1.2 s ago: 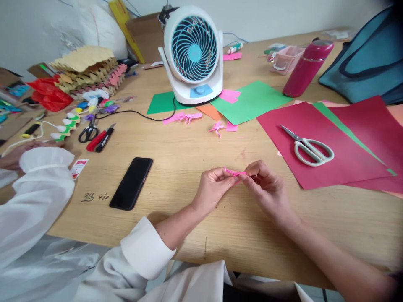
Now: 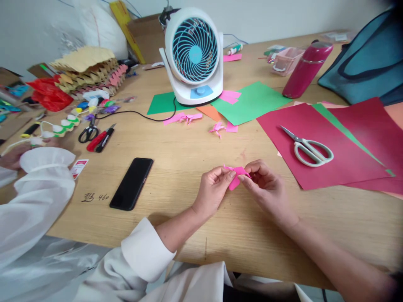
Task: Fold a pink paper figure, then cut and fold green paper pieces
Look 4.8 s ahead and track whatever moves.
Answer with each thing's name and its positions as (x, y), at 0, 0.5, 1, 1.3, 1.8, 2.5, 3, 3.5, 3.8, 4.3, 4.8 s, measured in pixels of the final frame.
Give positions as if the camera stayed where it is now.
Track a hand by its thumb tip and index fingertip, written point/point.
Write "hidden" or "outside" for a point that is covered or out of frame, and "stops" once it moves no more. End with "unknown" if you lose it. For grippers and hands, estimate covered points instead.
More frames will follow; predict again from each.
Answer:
left hand: (238, 172)/(240, 177) (240, 175)/(239, 175) (239, 174)/(234, 169) (239, 176)/(235, 171) (240, 180)/(238, 180) (241, 178)/(234, 181) (235, 170)/(227, 175) (236, 172)/(230, 170) (234, 171)/(230, 164) (241, 176)/(236, 176) (239, 175)/(238, 176)
right hand: (239, 177)/(243, 178) (243, 174)/(248, 177) (237, 178)/(240, 179) (235, 179)/(239, 180) (236, 182)/(239, 186) (233, 183)/(238, 184) (234, 187)/(241, 192) (235, 184)/(238, 187) (237, 182)/(239, 176) (240, 183)/(236, 177) (238, 180)/(238, 180)

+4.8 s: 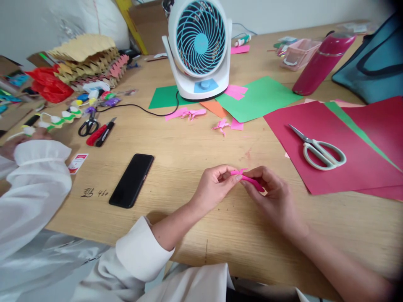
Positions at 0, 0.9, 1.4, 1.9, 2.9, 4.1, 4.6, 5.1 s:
pink folded paper body with tail: (248, 180) (246, 176) (245, 176) (251, 179) (257, 182) (256, 185) (255, 187) (256, 180)
left hand: (245, 177)/(244, 178) (242, 172)/(235, 176) (245, 177)/(237, 179) (241, 177)/(243, 175) (239, 178)/(247, 178) (241, 179)/(240, 181) (239, 180)/(237, 184) (239, 176)/(242, 173)

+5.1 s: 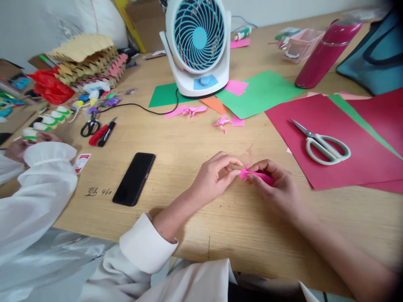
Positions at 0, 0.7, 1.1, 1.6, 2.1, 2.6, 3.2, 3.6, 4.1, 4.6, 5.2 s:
pink folded paper body with tail: (257, 176) (243, 181) (244, 180) (245, 176) (244, 177) (252, 172) (251, 173) (249, 172) (245, 174) (244, 177) (241, 173)
right hand: (246, 176)/(249, 175) (242, 178)/(245, 181) (244, 177)/(247, 181) (245, 177)/(247, 179) (243, 178)/(247, 179) (254, 177)/(252, 177) (254, 177)/(252, 178) (246, 178)/(250, 180) (243, 176)/(246, 177) (242, 172)/(245, 175) (239, 178)/(242, 176)

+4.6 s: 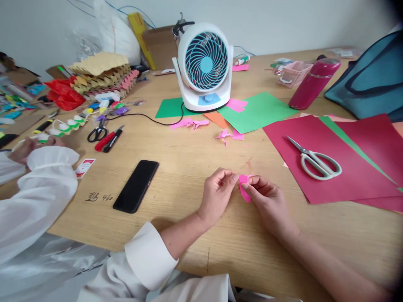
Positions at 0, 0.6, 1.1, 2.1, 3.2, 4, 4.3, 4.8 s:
pink folded paper body with tail: (244, 188) (241, 184) (248, 189) (265, 181) stops
small pink folded paper piece with legs: (224, 134) (224, 134) (224, 134) (225, 139) (246, 167) (245, 167) (248, 168) (248, 170)
left hand: (238, 176)/(237, 182) (247, 184)/(238, 185) (248, 184)/(235, 188) (220, 133)/(220, 137) (246, 174)/(251, 170) (248, 174)/(244, 170) (249, 174)/(247, 171) (252, 176)/(248, 173)
right hand: (243, 184)/(245, 186) (240, 189)/(243, 188) (245, 190)/(251, 187) (261, 180)/(261, 182) (261, 175)/(260, 175) (258, 177)/(258, 177) (259, 178)/(257, 177) (256, 179)/(255, 176)

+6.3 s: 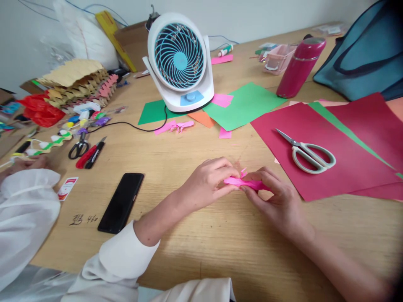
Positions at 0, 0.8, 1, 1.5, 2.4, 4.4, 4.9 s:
pink folded paper body with tail: (254, 185) (256, 183) (256, 183) (255, 182) (255, 182) (242, 177) (242, 177)
small pink folded paper piece with legs: (234, 181) (235, 179) (233, 179) (233, 179) (233, 179) (225, 172) (225, 172)
left hand: (240, 184)/(241, 180) (238, 182)/(240, 177) (238, 184)/(239, 176) (238, 184)/(236, 177) (237, 183)/(235, 177) outside (248, 222)/(249, 230)
right hand: (245, 187)/(243, 184) (245, 186)/(245, 180) (245, 187)/(244, 182) (244, 188)/(243, 180) (243, 186)/(243, 174) (265, 169)/(262, 162) (281, 162)/(277, 160)

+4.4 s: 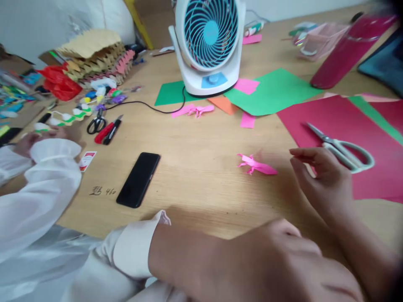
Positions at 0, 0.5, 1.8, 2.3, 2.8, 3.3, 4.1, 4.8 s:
pink folded paper body with tail: (264, 169) (264, 169) (265, 167) (264, 167) (265, 167) (252, 146) (213, 118) (212, 118)
small pink folded paper piece with legs: (248, 160) (248, 160) (249, 160) (248, 160) (248, 159) (234, 140) (201, 116) (201, 116)
left hand: outside (279, 212)/(278, 219) (250, 162)/(255, 154) (244, 160)/(248, 155) (240, 158)/(244, 151) (226, 169)/(232, 168) stops
right hand: (296, 160)/(293, 154) (319, 154)/(313, 152) (269, 172)/(263, 160) (262, 169)/(257, 162) (265, 169)/(260, 161) (245, 147)/(243, 143) (209, 119)/(208, 113) (210, 120)/(212, 113)

